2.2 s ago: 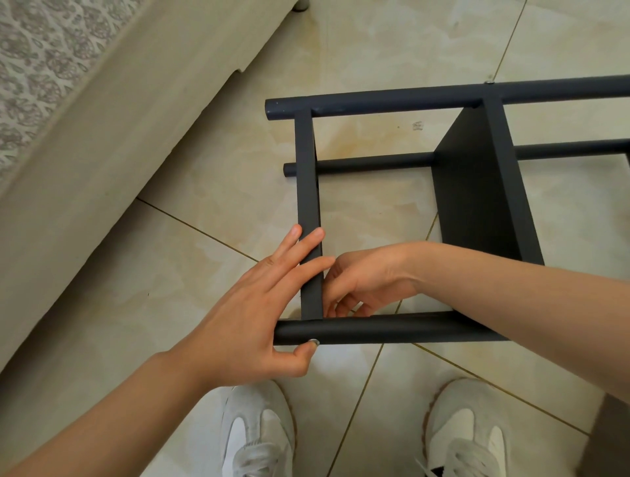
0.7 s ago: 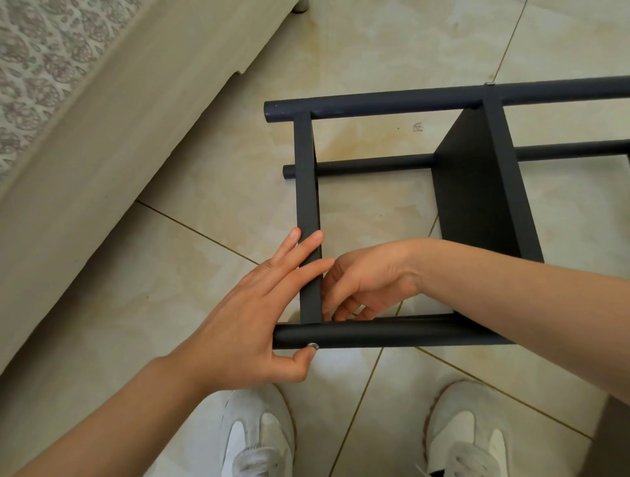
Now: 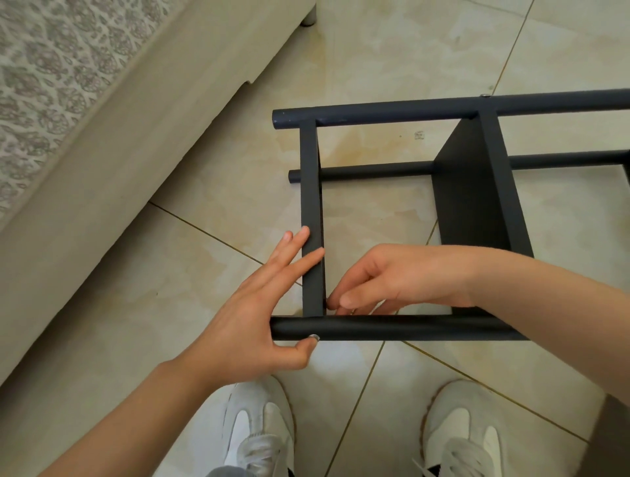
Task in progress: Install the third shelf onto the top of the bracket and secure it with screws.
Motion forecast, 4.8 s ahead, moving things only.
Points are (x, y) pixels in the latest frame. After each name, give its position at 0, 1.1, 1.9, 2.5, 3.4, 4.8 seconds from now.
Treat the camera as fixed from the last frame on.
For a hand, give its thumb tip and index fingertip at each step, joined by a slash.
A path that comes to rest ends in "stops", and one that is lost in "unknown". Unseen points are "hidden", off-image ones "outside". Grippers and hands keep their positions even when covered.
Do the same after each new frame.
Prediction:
black three-tier shelf rack: (475, 208) (598, 208) hidden hidden hidden hidden
left hand: (314, 339)/(326, 248) (325, 257)/(309, 202) unknown
right hand: (335, 299)/(322, 305) (475, 283)/(445, 262) unknown

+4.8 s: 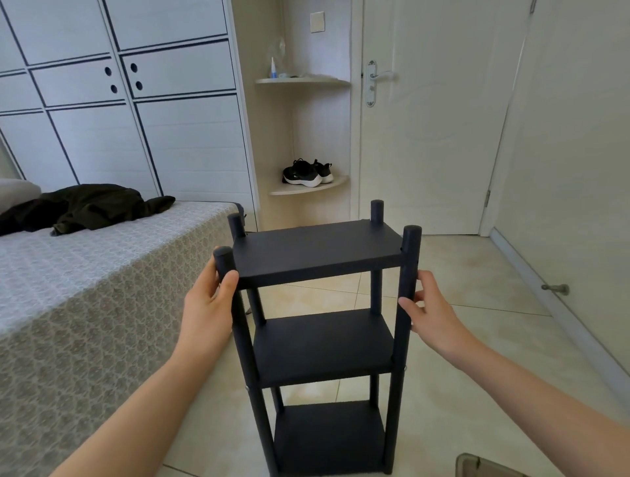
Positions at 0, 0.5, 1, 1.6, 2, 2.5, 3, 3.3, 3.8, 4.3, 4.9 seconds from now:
black three-tier shelf rack: (323, 344) (349, 353) (365, 354) (355, 350) (357, 348) (354, 348) (355, 349) (356, 346) (358, 342) (364, 340) (369, 345)
left hand: (233, 271)/(246, 254) (253, 254)/(259, 242) (294, 255)/(247, 250) (431, 274)/(431, 285) (432, 277)/(442, 290) (425, 270)/(431, 287) (425, 272)/(438, 291) (424, 273)/(437, 290) (426, 274)/(445, 292) (436, 270)/(456, 291) (444, 296)/(444, 288)
right hand: (400, 295)/(404, 275) (425, 329)/(428, 303) (437, 334)/(435, 312) (432, 329)/(428, 318) (432, 327)/(429, 325) (429, 325)/(428, 320) (443, 306)/(446, 309) (437, 264)/(435, 266) (442, 262)/(445, 269) (444, 262)/(446, 268) (503, 318)/(489, 318)

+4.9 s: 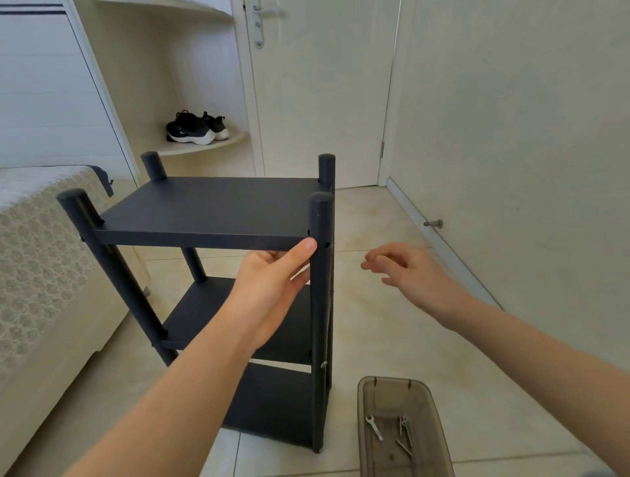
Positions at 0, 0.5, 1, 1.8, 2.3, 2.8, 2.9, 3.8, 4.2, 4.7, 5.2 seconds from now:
black three-tier shelf rack: (236, 310) (248, 315) (247, 311) (267, 307) (279, 302) (276, 305) (275, 306) (230, 316) stops
long silver screw: hidden hidden hidden hidden hidden hidden hidden (373, 352) (346, 261) stops
left hand: (310, 242)/(316, 234) (313, 238)/(322, 238) (310, 239)/(319, 239) (312, 247)/(326, 250) (314, 244)/(329, 238) (314, 244)/(324, 235) (313, 246)/(326, 237) (317, 249)/(327, 250) (317, 246)/(330, 253) (311, 245)/(324, 245) (312, 244)/(327, 245)
right hand: (375, 257)/(364, 259) (387, 379)/(387, 387) (377, 444)/(376, 451) (400, 437)/(396, 439) (399, 437)/(392, 439) (390, 436)/(383, 423) (390, 437)/(382, 423) (373, 340)/(374, 336) (359, 263)/(350, 261) (351, 264)/(353, 257) (342, 266)/(343, 259)

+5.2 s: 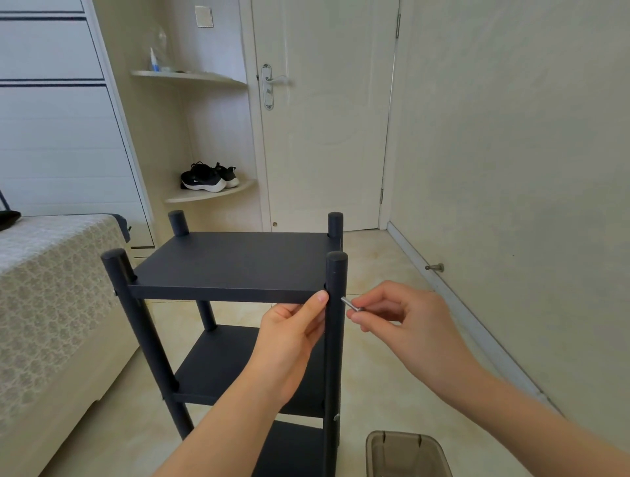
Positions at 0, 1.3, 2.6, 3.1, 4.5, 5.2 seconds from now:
black three-tier shelf rack: (246, 362) (243, 359) (240, 359) (247, 360) (256, 358) (270, 371)
long silver screw: (351, 305) (346, 300) hidden hidden hidden (321, 293)
left hand: (322, 292)/(335, 292) (321, 289)/(336, 292) (323, 290)/(335, 293) (320, 306)/(312, 312) (322, 288)/(311, 256) (324, 291)/(309, 264)
right hand: (350, 314)/(351, 308) (343, 306)/(347, 303) (330, 295)/(344, 272) (326, 290)/(327, 262) (347, 250)/(320, 267) (392, 354)/(386, 356)

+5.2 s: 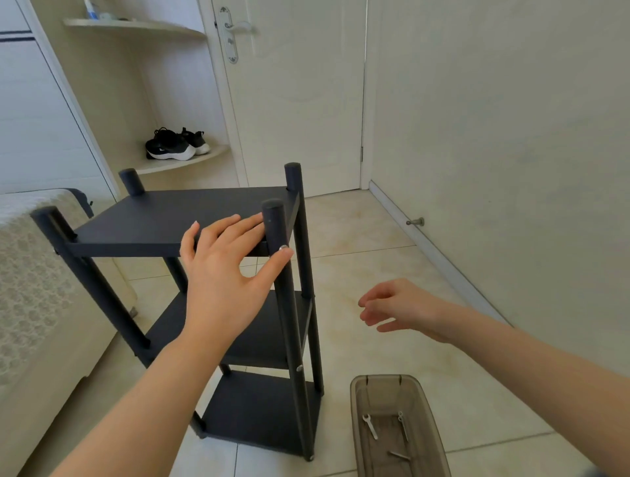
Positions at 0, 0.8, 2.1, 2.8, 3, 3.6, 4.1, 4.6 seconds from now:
black three-tier shelf rack: (236, 329) (256, 327) (253, 319) (221, 327) (225, 326) (207, 298) (174, 295) (155, 345)
small silver nut: hidden hidden hidden (330, 288) (306, 292) (283, 262) (211, 222) (156, 284)
left hand: (286, 244)/(272, 219) (285, 244)/(269, 238) (289, 252)/(275, 248) (288, 239)/(276, 215) (290, 238)/(280, 219) (254, 197)/(247, 182) (121, 168)/(120, 168) (35, 305)/(37, 300)
right hand: (367, 305)/(361, 307) (386, 447)/(385, 450) (375, 434)/(374, 440) (331, 289)/(319, 296) (308, 289)/(290, 296) (284, 258)/(269, 266) (215, 215)/(203, 225) (158, 272)/(148, 289)

